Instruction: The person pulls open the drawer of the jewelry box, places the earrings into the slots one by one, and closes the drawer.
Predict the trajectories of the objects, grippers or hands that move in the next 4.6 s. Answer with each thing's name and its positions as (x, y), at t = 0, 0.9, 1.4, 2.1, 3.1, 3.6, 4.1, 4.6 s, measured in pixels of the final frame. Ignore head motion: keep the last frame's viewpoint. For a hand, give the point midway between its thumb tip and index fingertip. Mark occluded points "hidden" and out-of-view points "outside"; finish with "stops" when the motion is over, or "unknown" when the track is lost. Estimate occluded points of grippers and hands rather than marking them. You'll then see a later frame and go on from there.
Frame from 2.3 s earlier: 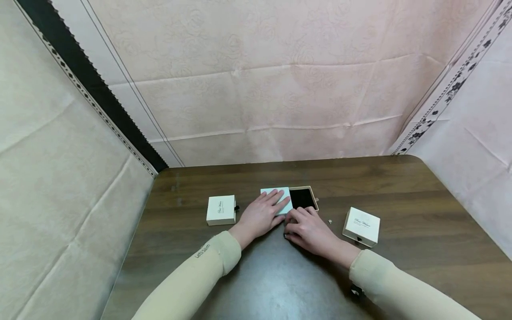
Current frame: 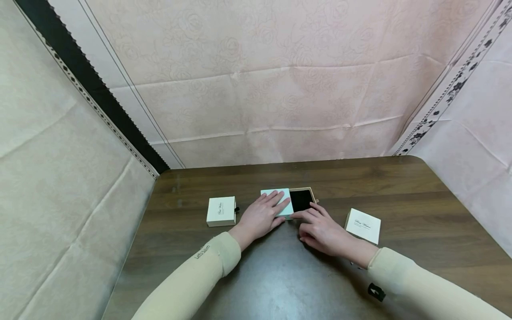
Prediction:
right hand: (301, 238) (304, 214) (301, 202) (297, 197) stops

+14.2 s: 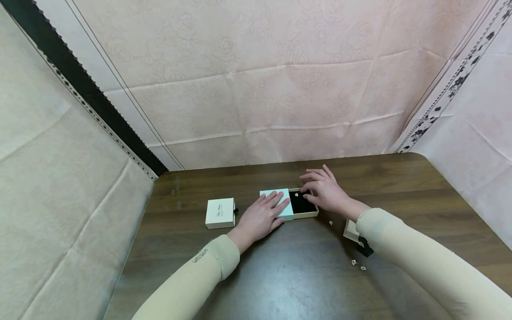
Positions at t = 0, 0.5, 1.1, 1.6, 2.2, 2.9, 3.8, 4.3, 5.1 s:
right hand: (301, 194) (316, 199) (330, 219) (329, 224) (330, 224) (330, 222) (335, 223) (332, 221) (328, 224)

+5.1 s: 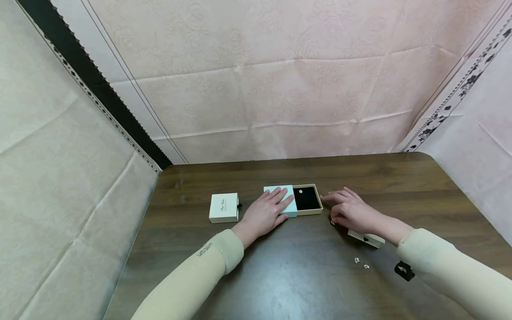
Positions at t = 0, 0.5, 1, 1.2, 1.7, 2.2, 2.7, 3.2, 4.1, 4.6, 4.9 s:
small white stud earring: (333, 223) (332, 232) (322, 247) (322, 247) (324, 243) (324, 243) (323, 243) (322, 242) (321, 239) (321, 235) (319, 221)
right hand: (332, 222) (332, 232) (321, 245) (321, 245) (324, 242) (325, 239) (321, 242) (320, 240) (322, 239) (323, 235) (321, 221)

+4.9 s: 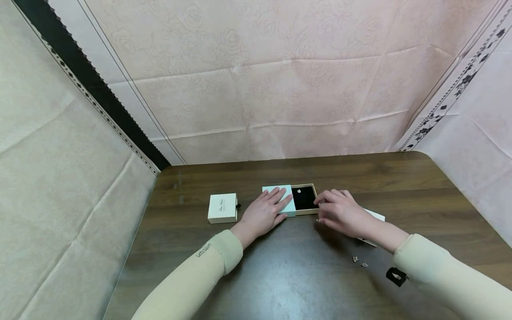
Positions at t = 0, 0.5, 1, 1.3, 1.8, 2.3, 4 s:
small white stud earring: (318, 220) (309, 198) (306, 193) stops
right hand: (319, 221) (311, 199) (306, 194) stops

